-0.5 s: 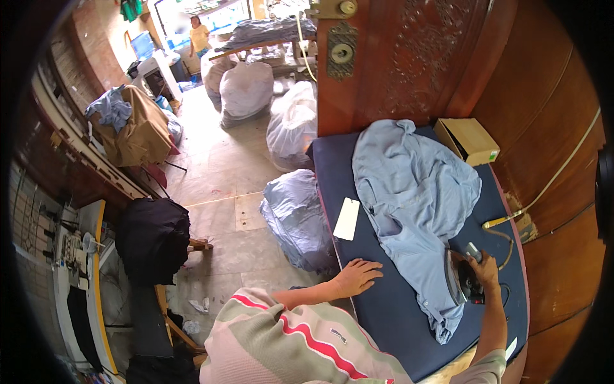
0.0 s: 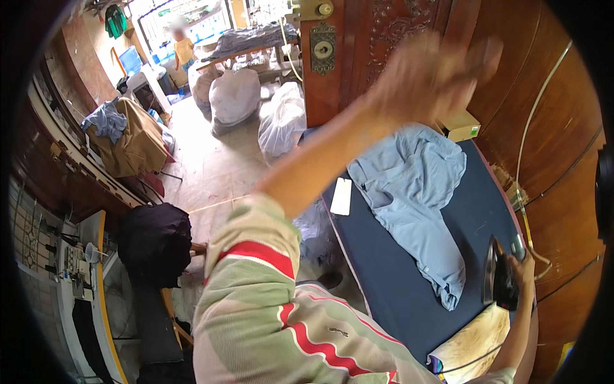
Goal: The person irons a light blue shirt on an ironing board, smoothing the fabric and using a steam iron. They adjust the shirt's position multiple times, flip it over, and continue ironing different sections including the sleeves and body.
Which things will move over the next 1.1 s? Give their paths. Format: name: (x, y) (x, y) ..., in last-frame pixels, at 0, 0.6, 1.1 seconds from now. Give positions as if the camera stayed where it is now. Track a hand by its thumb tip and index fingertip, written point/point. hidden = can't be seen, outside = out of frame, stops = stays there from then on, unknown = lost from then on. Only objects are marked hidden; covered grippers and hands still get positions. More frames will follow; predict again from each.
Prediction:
steam iron: (501, 276) (479, 350) (486, 357)
left hand: (463, 100)/(492, 77) (374, 245)/(377, 240) (387, 253)/(394, 257)
right hand: (510, 256)/(518, 251) (511, 324)/(518, 323) (387, 256)/(395, 263)

